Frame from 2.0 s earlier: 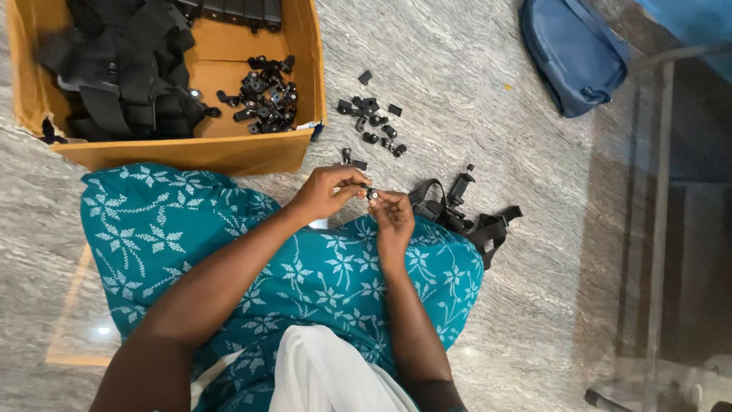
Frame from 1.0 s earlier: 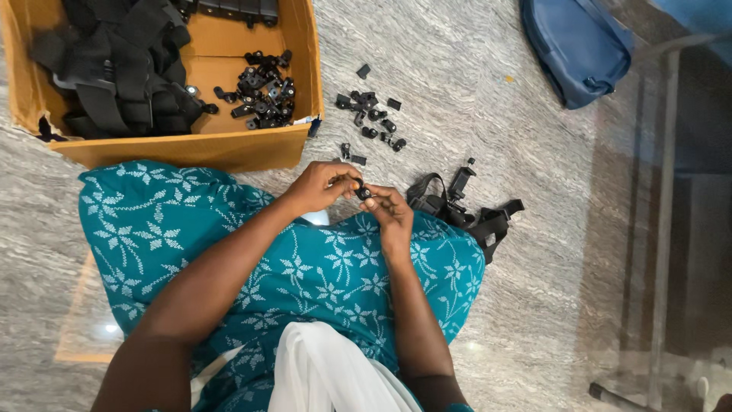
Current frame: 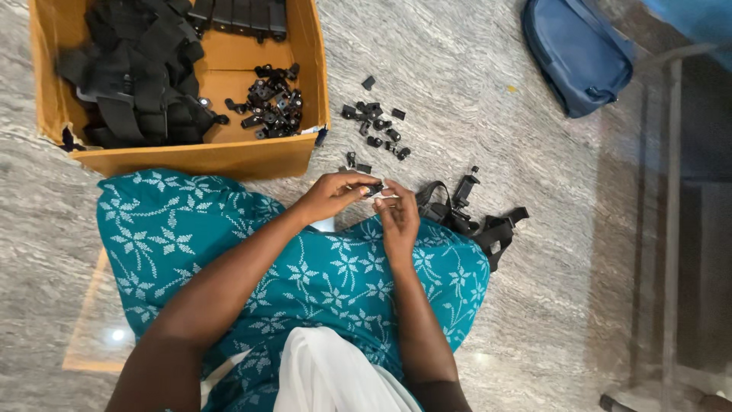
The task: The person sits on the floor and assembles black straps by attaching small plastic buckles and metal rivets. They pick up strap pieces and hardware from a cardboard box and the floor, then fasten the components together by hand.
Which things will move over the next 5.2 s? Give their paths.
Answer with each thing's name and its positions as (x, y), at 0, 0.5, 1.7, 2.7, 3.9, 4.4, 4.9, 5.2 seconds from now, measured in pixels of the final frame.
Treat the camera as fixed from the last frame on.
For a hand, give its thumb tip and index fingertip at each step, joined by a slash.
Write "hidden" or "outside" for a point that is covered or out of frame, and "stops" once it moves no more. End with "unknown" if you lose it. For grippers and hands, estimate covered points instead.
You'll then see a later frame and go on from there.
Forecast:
small black mount with metal nut: (375, 189) (372, 191) (371, 195) (374, 189) (371, 190) (373, 190) (334, 121) hidden
left hand: (366, 193)/(377, 182) (371, 204)/(370, 180) (358, 196)/(374, 181) (370, 199)/(368, 181) (370, 199)/(362, 186) (370, 198)/(377, 180) (327, 129)/(332, 113) (289, 108)/(295, 79)
right hand: (378, 204)/(387, 185) (379, 200)/(385, 192) (372, 204)/(376, 196) (381, 200)/(385, 194) (380, 198)/(383, 192) (381, 196)/(384, 191) (375, 196)/(380, 187) (368, 195)/(370, 190)

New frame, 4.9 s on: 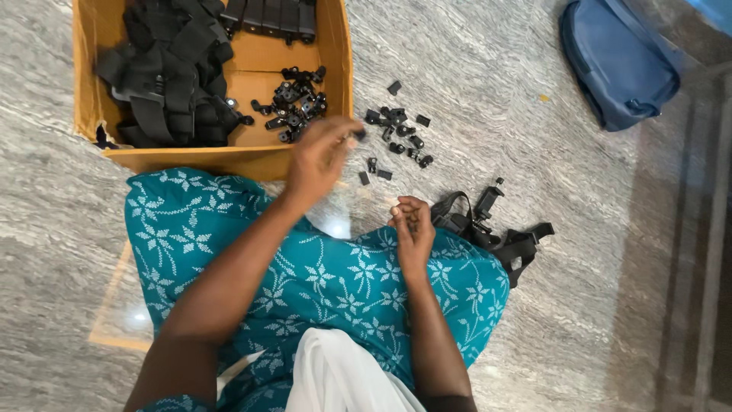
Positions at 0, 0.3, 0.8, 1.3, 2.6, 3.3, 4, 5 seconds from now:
flat black rectangular plastic piece: (384, 174) (384, 174) (384, 174) (384, 174) (384, 174) hidden hidden (375, 190)
left hand: (350, 143)/(356, 127) (315, 121)/(322, 94) (367, 187)/(378, 178) (390, 222)/(389, 214) (364, 175)/(375, 156) (380, 195)/(385, 182) (376, 191)/(378, 180) (366, 187)/(371, 174)
right hand: (396, 209)/(401, 200) (389, 208)/(391, 203) (353, 237)/(355, 229) (360, 237)/(362, 227) (368, 215)/(398, 185) (355, 222)/(363, 189) (359, 211)/(370, 188) (367, 190)/(377, 181)

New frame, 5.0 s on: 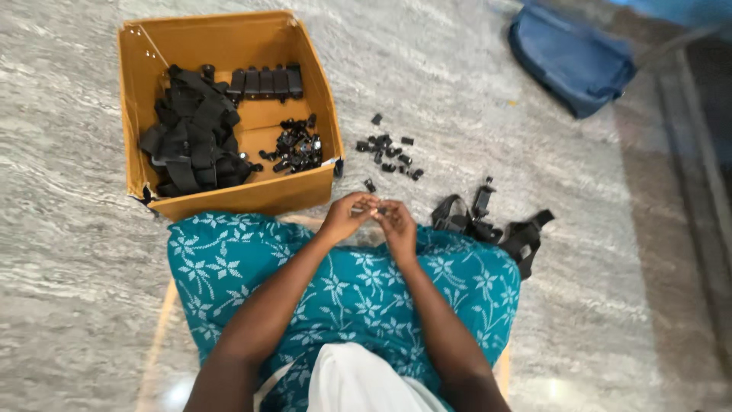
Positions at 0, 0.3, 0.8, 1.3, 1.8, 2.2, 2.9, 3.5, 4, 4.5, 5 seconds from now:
flat black rectangular plastic piece: (381, 211) (379, 207) (367, 204) (370, 201) hidden hidden hidden hidden hidden hidden hidden
flat black rectangular plastic piece: hidden hidden hidden hidden hidden hidden (370, 215) (363, 202) (374, 205) (324, 141) hidden
left hand: (374, 211)/(376, 199) (370, 210)/(371, 201) (363, 203)/(364, 196) (364, 201)/(366, 191) (314, 166)/(315, 155) (310, 172)/(314, 156) (371, 222)/(376, 208) (354, 204)/(356, 194) (366, 208)/(367, 201) (317, 158)/(322, 143) (364, 200)/(373, 190)
right hand: (375, 213)/(382, 203) (395, 206)/(396, 198) (372, 214)/(367, 190) (372, 212)/(369, 193) (374, 215)/(366, 208) (374, 215)/(371, 208) (375, 210)/(373, 207) (383, 207)/(381, 203) (380, 210)/(376, 207) (399, 188)/(398, 186) (386, 202)/(383, 192)

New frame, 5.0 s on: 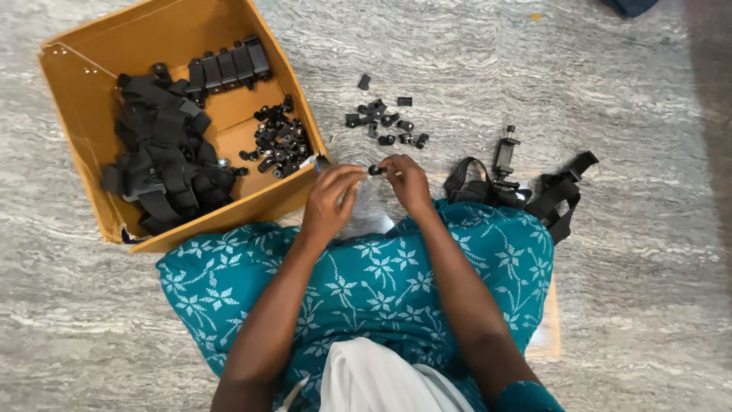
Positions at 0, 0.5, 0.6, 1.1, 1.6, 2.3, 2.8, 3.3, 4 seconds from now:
small black mount with metal nut: (375, 171) (368, 192) (367, 192) (362, 199) (362, 193) (364, 191) (361, 198) (355, 202) (279, 145)
left hand: (354, 185)/(360, 172) (357, 193)/(366, 178) (357, 192)/(369, 177) (375, 204)/(374, 168) (365, 196)/(354, 181) (372, 206)/(368, 172) (365, 200)/(364, 184) (370, 207)/(371, 184) (287, 153)/(279, 126)
right hand: (388, 175)/(382, 164) (379, 189)/(378, 180) (378, 190)/(378, 181) (376, 195)/(372, 187) (379, 194)/(376, 185) (379, 193)/(378, 182) (377, 201)/(376, 193) (374, 197)/(372, 188) (421, 166)/(419, 160)

